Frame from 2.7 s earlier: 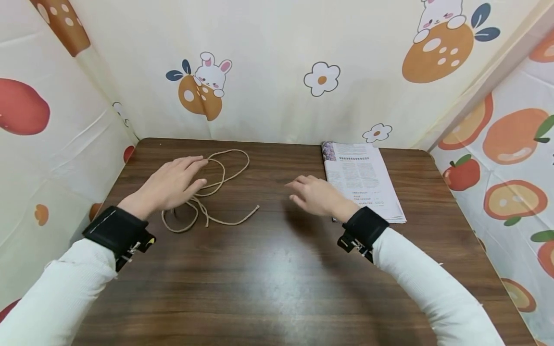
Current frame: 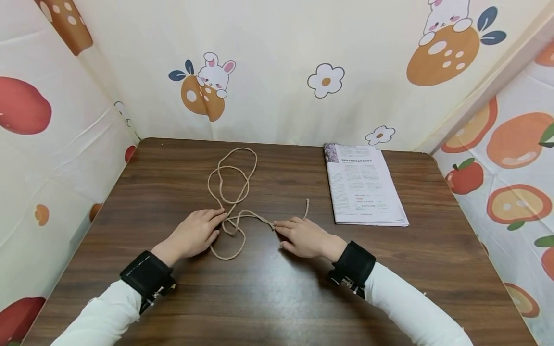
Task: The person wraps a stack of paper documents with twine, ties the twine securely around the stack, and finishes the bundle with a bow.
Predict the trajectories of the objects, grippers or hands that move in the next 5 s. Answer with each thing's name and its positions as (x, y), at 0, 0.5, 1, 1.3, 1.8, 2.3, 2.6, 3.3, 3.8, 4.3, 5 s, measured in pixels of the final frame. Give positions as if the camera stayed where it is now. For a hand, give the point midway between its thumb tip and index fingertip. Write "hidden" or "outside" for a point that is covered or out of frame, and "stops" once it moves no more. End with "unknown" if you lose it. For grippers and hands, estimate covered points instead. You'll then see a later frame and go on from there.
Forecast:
beige twine: (237, 206) (253, 212) (263, 215) (262, 215) (260, 216) (260, 219) (264, 221) (268, 229) (273, 225) (280, 228) (296, 231)
left hand: (221, 223) (244, 233) (253, 239) (242, 221) (241, 203) (236, 217) (231, 224) (228, 229) (225, 225) (211, 227) (190, 229)
right hand: (277, 237) (298, 235) (303, 233) (289, 222) (272, 207) (278, 223) (292, 228) (307, 232) (321, 222) (354, 220) (395, 220)

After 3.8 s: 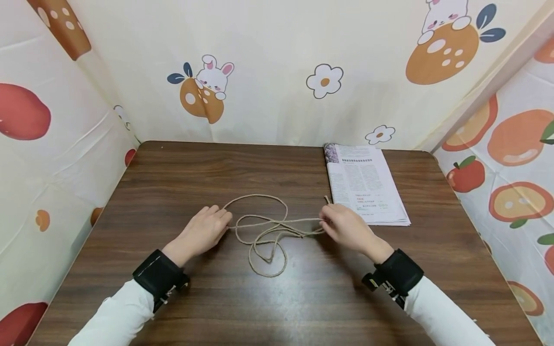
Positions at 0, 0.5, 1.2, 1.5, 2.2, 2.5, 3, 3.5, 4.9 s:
beige twine: (274, 227) (280, 229) (297, 233) (299, 221) (300, 224) (300, 233) (296, 232) stops
left hand: (226, 228) (212, 230) (190, 232) (174, 228) (157, 232) (172, 234) (236, 251) (261, 272) (172, 241)
right hand: (322, 223) (355, 221) (396, 220) (417, 218) (452, 228) (437, 237) (368, 238) (331, 253) (414, 249)

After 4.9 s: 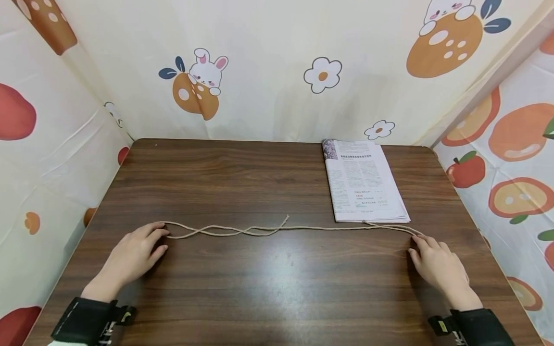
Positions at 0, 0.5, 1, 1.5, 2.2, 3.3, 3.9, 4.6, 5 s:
left hand: (167, 242) (214, 246) (223, 254) (200, 248) (148, 236) (225, 248) (215, 235) (216, 237) (224, 235)
right hand: (414, 247) (365, 238) (356, 241) (385, 242) (394, 240) (410, 242) (413, 238) (414, 233) (414, 225)

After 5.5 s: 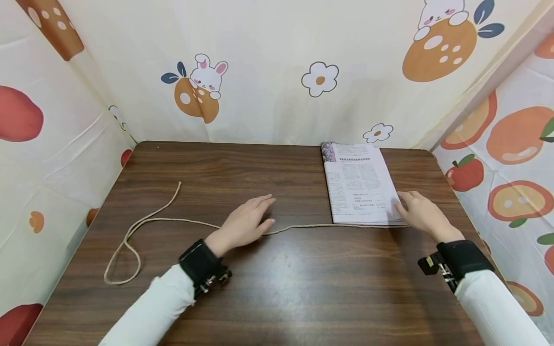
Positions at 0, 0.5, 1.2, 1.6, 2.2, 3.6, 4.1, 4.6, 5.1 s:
stack of printed papers: (362, 183) (362, 183) (362, 183) (360, 183) (359, 183) (357, 182) (338, 191) (313, 205) (299, 222)
left hand: (274, 210) (313, 195) (330, 191) (333, 189) (330, 192) (327, 185) (303, 194) (277, 210) (260, 232)
right hand: (399, 200) (395, 189) (399, 192) (397, 193) unknown

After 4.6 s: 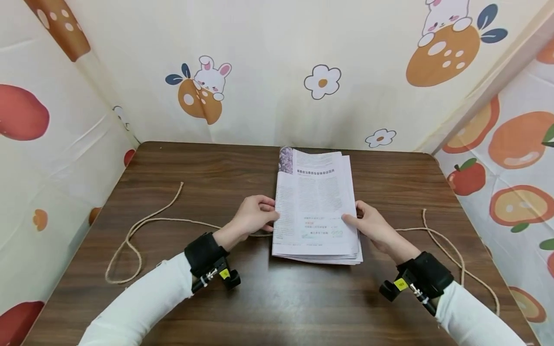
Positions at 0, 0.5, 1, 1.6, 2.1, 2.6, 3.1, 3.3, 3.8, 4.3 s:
beige twine: (267, 235) (267, 235) (267, 235) (267, 235) (267, 235) (267, 235) (267, 235) (267, 235) (245, 235) (245, 235)
stack of printed papers: (315, 207) (300, 224) (294, 235) stops
left hand: (278, 212) (261, 233) (255, 246) (252, 248) (249, 246) (231, 244) (175, 216) (154, 214) (139, 220) (141, 221)
right hand: (345, 214) (331, 230) (325, 243) (326, 245) (333, 238) (342, 240) (344, 239) (342, 239) (335, 239) (332, 240)

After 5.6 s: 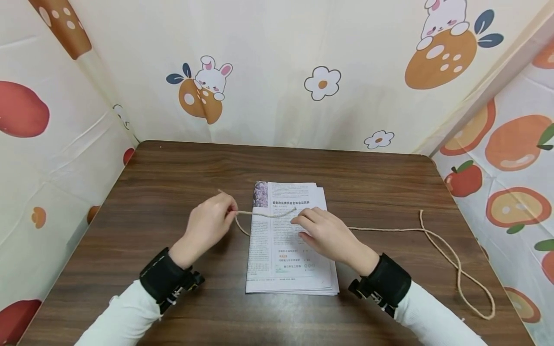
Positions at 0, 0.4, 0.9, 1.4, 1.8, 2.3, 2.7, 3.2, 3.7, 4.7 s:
beige twine: (248, 234) (271, 224) (283, 228) (286, 224) (288, 217) (291, 215) (292, 215) (292, 216) (292, 216) (298, 225)
left hand: (234, 213) (260, 225) (271, 228) (248, 225) (235, 226) (227, 227) (228, 225) (232, 220) (235, 218) (262, 230)
right hand: (296, 230) (286, 230) (296, 230) (335, 207) (370, 198) (396, 197) (394, 198) (355, 207) (327, 208) (368, 203)

